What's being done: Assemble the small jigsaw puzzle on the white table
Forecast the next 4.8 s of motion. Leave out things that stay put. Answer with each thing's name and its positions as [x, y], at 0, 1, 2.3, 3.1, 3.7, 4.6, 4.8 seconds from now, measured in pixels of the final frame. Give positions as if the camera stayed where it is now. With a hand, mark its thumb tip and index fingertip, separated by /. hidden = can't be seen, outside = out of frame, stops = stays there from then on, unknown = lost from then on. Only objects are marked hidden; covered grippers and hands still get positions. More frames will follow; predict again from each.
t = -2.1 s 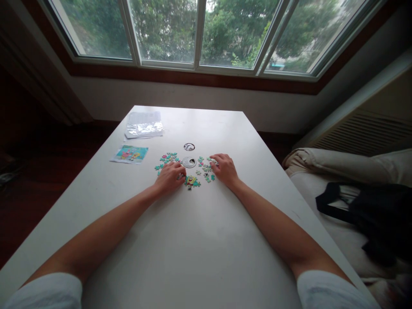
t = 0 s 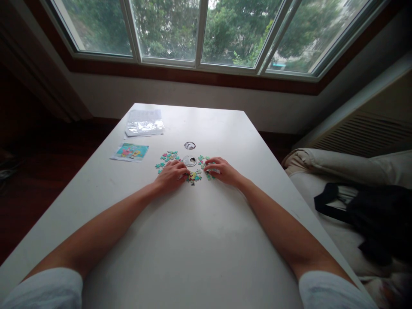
yellowish puzzle piece: [206, 169] [205, 171] [193, 174] [192, 175] [191, 176] hidden hidden
left hand: [187, 176]/[191, 176] [188, 179]/[192, 178] [187, 176]/[190, 178] [189, 178]/[190, 178] [190, 179]/[190, 178] [177, 164]/[180, 160] [177, 164]/[181, 163]
right hand: [210, 171]/[204, 171] [208, 170]/[206, 171] [191, 183]/[192, 181] [192, 184]/[191, 185] [193, 186]/[192, 188] [193, 186]/[191, 187] [198, 177]/[196, 180]

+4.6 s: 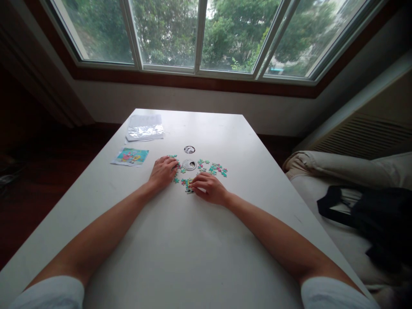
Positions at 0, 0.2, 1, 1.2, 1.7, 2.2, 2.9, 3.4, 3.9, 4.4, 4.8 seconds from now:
partly assembled puzzle section: [189, 185] [190, 186] [190, 186] [190, 186] [190, 186] [190, 186] [190, 186] [198, 185] [205, 187] stops
teal patterned puzzle piece: hidden hidden hidden hidden hidden [177, 169] [193, 177] [199, 172] [201, 171] [199, 179] [197, 179]
left hand: [177, 168]/[180, 164] [176, 168]/[180, 167] [176, 168]/[177, 165] [175, 169]/[177, 168] [177, 169]/[179, 167] [176, 170]/[177, 168] [191, 179]/[190, 179] [196, 191]/[196, 192] [197, 196]/[204, 194] stops
right hand: [193, 190]/[191, 191] [197, 181]/[196, 184] [194, 187]/[192, 186] [194, 187]/[191, 187] [194, 187]/[192, 187] [194, 187]/[192, 187] [195, 181]/[196, 181] [201, 172]/[201, 173] [203, 173]/[202, 172] [201, 177]/[198, 178] [201, 177]/[197, 178]

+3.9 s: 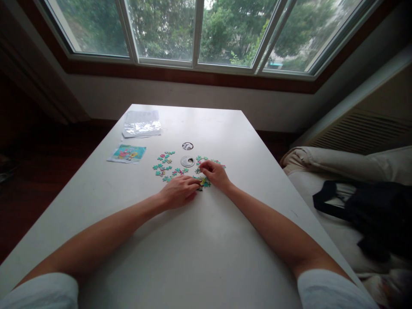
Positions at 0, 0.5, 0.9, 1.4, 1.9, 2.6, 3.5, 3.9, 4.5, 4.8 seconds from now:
teal patterned puzzle piece: [199, 167] [196, 175] [195, 175] [193, 178] [188, 179] stops
left hand: [196, 193]/[202, 191] [196, 195]/[204, 193] [197, 195]/[203, 193] [196, 195]/[203, 193] [197, 194]/[203, 193] [193, 186]/[193, 187] [171, 162]/[173, 163] [164, 176]/[165, 176] stops
right hand: [201, 169]/[200, 169] [199, 173]/[196, 175] [199, 174]/[196, 175] [198, 175]/[195, 176] [201, 171]/[196, 173] stops

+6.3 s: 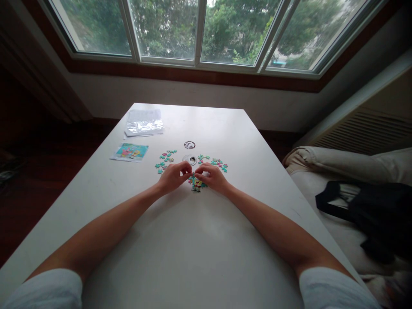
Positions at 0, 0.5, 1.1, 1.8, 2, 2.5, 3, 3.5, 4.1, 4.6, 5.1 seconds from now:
left hand: [191, 174]/[190, 174] [190, 180]/[190, 180] [189, 180]/[192, 181] [191, 180]/[193, 182] [190, 180]/[193, 182] [190, 180]/[196, 179] [191, 180]/[196, 179] [190, 179]/[195, 178] [167, 156]/[169, 153] [166, 159]/[166, 159] [166, 159]/[166, 159]
right hand: [195, 175]/[196, 176] [196, 173]/[197, 174] [195, 175]/[196, 175] [197, 175]/[198, 176] [197, 176]/[197, 175] [199, 176]/[195, 177] [201, 174]/[195, 176] stops

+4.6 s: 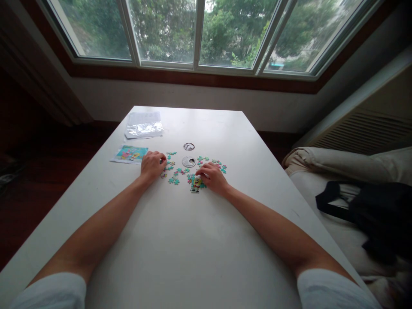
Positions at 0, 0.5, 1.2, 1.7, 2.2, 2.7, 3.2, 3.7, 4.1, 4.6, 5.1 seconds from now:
left hand: [165, 161]/[166, 161] [165, 161]/[165, 160] [176, 164]/[179, 162] [186, 171]/[184, 170] [185, 172]/[189, 170] [183, 177]/[183, 177] [182, 174]/[182, 176] [175, 165]/[176, 167] [168, 157]/[168, 158] [160, 155]/[161, 155] [165, 167]/[168, 168]
right hand: [202, 174]/[196, 177] [202, 175]/[196, 177] [202, 175]/[196, 177] [201, 175]/[196, 177] [202, 175]/[196, 178] [213, 164]/[208, 166] [221, 160]/[216, 161] [224, 158]/[223, 159] stops

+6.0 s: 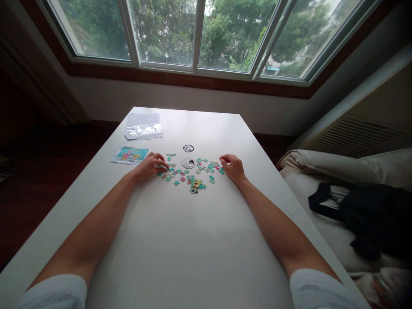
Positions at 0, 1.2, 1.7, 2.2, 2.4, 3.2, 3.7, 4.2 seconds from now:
pink and teal puzzle piece: hidden hidden hidden [168, 166] [168, 166] [179, 165] [193, 174] [193, 177]
left hand: [167, 170]/[169, 169] [168, 168]/[169, 168] [167, 167]/[170, 166] [167, 167]/[170, 166] [167, 167]/[169, 166] [179, 167]/[180, 164] [193, 174]/[189, 175] [194, 178]/[189, 177]
right hand: [223, 160]/[220, 161] [222, 160]/[220, 161] [222, 160]/[219, 161] [222, 160]/[219, 161] [222, 160]/[219, 161] [207, 167]/[205, 168] [195, 178]/[195, 181] [194, 179]/[196, 181]

